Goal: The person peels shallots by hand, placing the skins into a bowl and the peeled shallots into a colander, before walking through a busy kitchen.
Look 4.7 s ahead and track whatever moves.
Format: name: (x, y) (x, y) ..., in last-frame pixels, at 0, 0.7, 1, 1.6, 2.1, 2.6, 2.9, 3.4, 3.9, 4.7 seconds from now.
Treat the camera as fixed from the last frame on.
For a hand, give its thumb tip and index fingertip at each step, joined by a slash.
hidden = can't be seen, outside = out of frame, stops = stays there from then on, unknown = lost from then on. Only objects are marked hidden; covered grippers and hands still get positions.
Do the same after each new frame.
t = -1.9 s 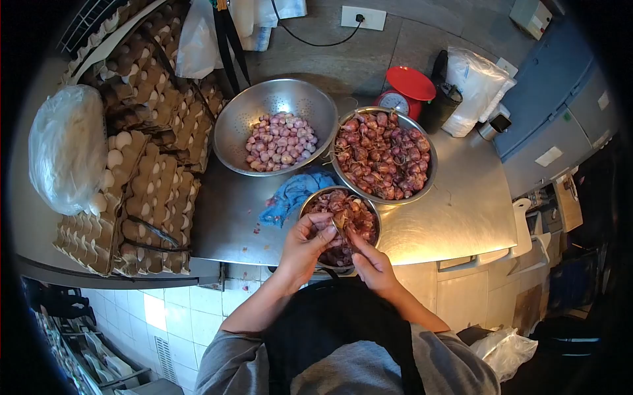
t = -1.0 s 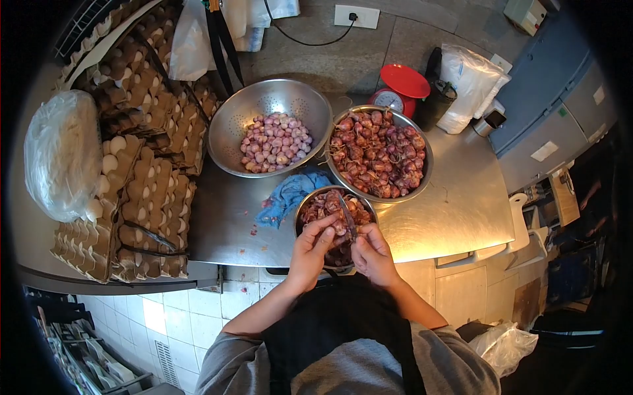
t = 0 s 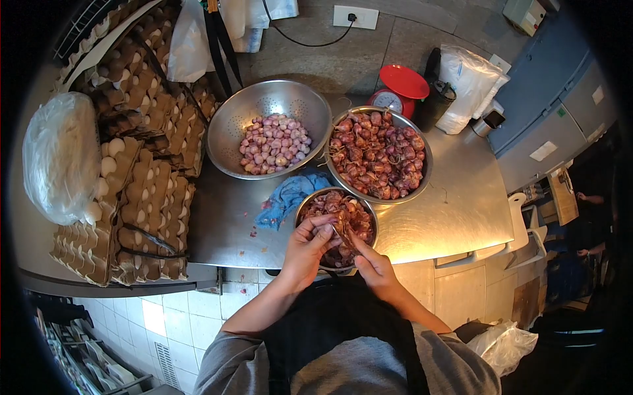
small paring knife: (343, 237) (341, 225) (342, 227) (365, 223) (348, 239) (345, 235) (343, 239) (364, 228) (348, 231) (350, 231)
small shallot: (328, 231) (338, 228) (337, 233) (339, 234) (333, 235) (337, 236) (336, 237) (341, 235) stops
left hand: (327, 226)/(331, 218) (337, 233)/(335, 221) (339, 238)/(338, 223) (336, 236)/(336, 217) (332, 235)/(331, 225) (340, 247)/(323, 233) (341, 244)/(323, 233) (340, 240)/(329, 225) (337, 236)/(324, 225) (336, 235)/(325, 228)
right hand: (355, 259)/(353, 235) (350, 240)/(349, 226) (354, 244)/(351, 228) (368, 232)/(363, 222) (357, 253)/(351, 228) (356, 259)/(352, 235) (358, 260)/(355, 237) (367, 241)/(363, 224) (357, 250)/(352, 232) (361, 247)/(351, 228)

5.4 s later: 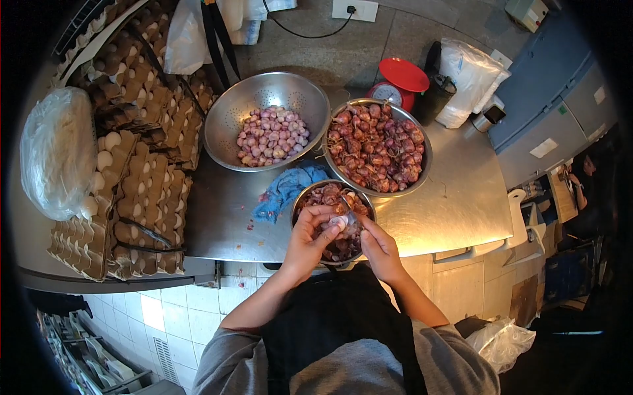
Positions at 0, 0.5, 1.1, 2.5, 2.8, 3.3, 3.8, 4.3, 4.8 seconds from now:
small paring knife: (354, 216) (352, 224) (351, 226) hidden (359, 225) (359, 226) (391, 231) (390, 236) (355, 231)
small shallot: (338, 222) (333, 222) (333, 227) (327, 235) (330, 235) hidden hidden hidden hidden
two-lobed shallot: hidden hidden hidden hidden hidden hidden hidden (375, 156) (321, 222)
left hand: (337, 227)/(333, 212) (333, 226)/(334, 216) (331, 230)/(335, 215) (326, 234)/(330, 223) (333, 232)/(336, 224) (306, 104)/(297, 89) (383, 163)/(382, 153) (373, 162)/(379, 148) (323, 220)/(327, 212)

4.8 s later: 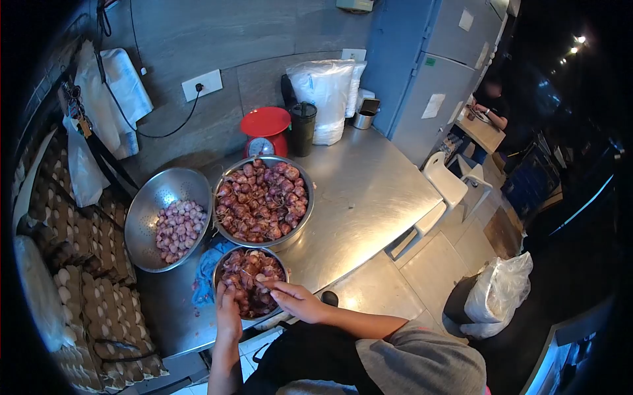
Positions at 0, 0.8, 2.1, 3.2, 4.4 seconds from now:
small paring knife: (259, 283) (265, 271) (261, 214) (239, 275) (258, 266)
two-lobed shallot: (231, 287) (261, 286) (235, 259) (227, 279) (234, 288)
left hand: (231, 286)/(233, 277) (272, 292)/(258, 281) (233, 258)/(241, 254) (232, 281)/(223, 271) (227, 289)/(226, 277)
right hand: (273, 294)/(262, 287) (279, 277)/(268, 276) (268, 218)/(267, 219) (252, 287)/(245, 269) (264, 272)/(261, 260)

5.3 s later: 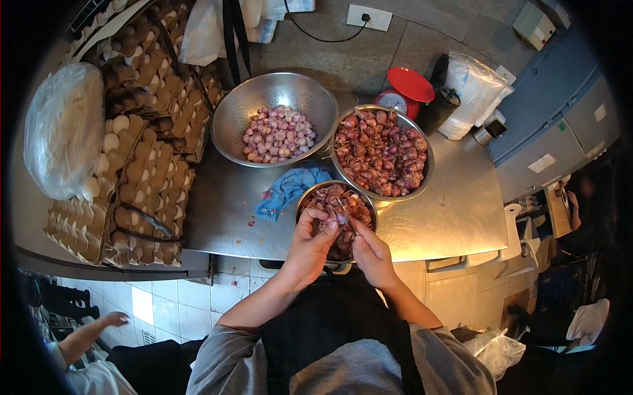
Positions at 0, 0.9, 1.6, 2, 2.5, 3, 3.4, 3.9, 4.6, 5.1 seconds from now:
small paring knife: (347, 217) (364, 220) (353, 218) (370, 205) (343, 220) (343, 219) (342, 217) (371, 208) (354, 216) (361, 216)
left hand: (333, 223)/(327, 217) (345, 226)/(341, 204) (342, 221)/(336, 204) (336, 222)/(339, 200) (334, 221)/(333, 204) (332, 222)/(330, 207) (333, 220)/(332, 207) stops
right hand: (356, 241)/(351, 221) (373, 235)/(364, 217) (362, 236)/(355, 213) (375, 222)/(369, 203) (353, 241)/(355, 215) (353, 240)/(354, 216) (355, 239)/(353, 218) (373, 225)/(369, 205) (360, 233)/(357, 212) (367, 232)/(363, 215)

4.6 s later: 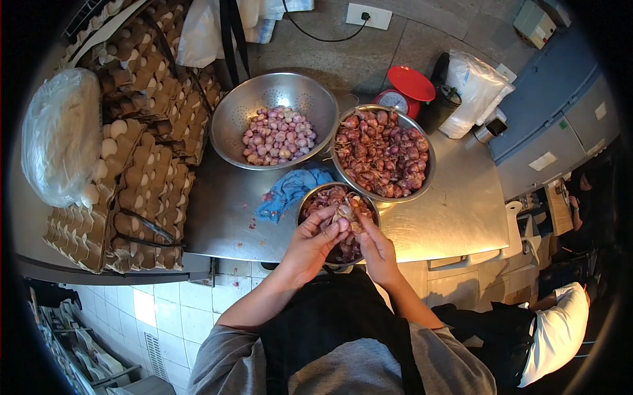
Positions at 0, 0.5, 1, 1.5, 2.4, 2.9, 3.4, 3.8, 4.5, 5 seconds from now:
small paring knife: (356, 219) (364, 219) (355, 220) (376, 208) (370, 209) (346, 222) (354, 223) (352, 221) (350, 229) (356, 215)
left hand: (334, 224)/(337, 209) (334, 222)/(336, 206) (336, 224)/(337, 206) (337, 224)/(340, 206) (336, 221)/(338, 208) (339, 223)/(336, 211) (338, 225)/(339, 214) (335, 221)/(338, 205) (341, 228)/(333, 213) (348, 236)/(341, 220)
right hand: (362, 236)/(359, 215) (369, 235)/(365, 217) (363, 237)/(355, 220) (381, 225)/(376, 207) (373, 227)/(370, 209) (357, 243)/(355, 220) (362, 238)/(358, 219) (362, 246)/(357, 224) (358, 254)/(357, 231) (364, 233)/(355, 214)

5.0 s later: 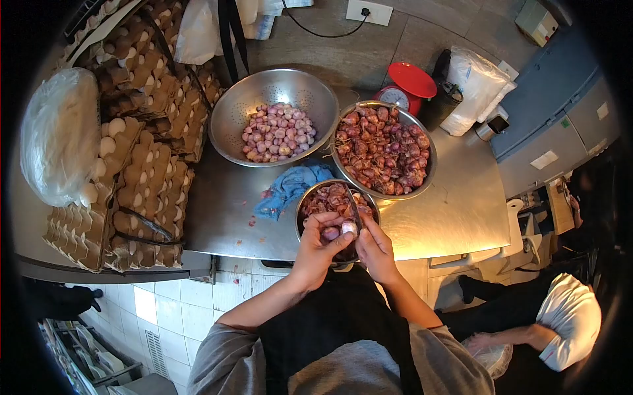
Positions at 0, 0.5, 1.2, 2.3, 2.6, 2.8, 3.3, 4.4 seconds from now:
small paring knife: (356, 212) (360, 210) (368, 214) (359, 226) (361, 229) (358, 226) stops
right hand: (364, 231)/(355, 211) (366, 233)/(363, 208) (372, 229)/(370, 208) (369, 247)/(363, 224) (363, 250)/(362, 227) (366, 246)/(363, 224) stops

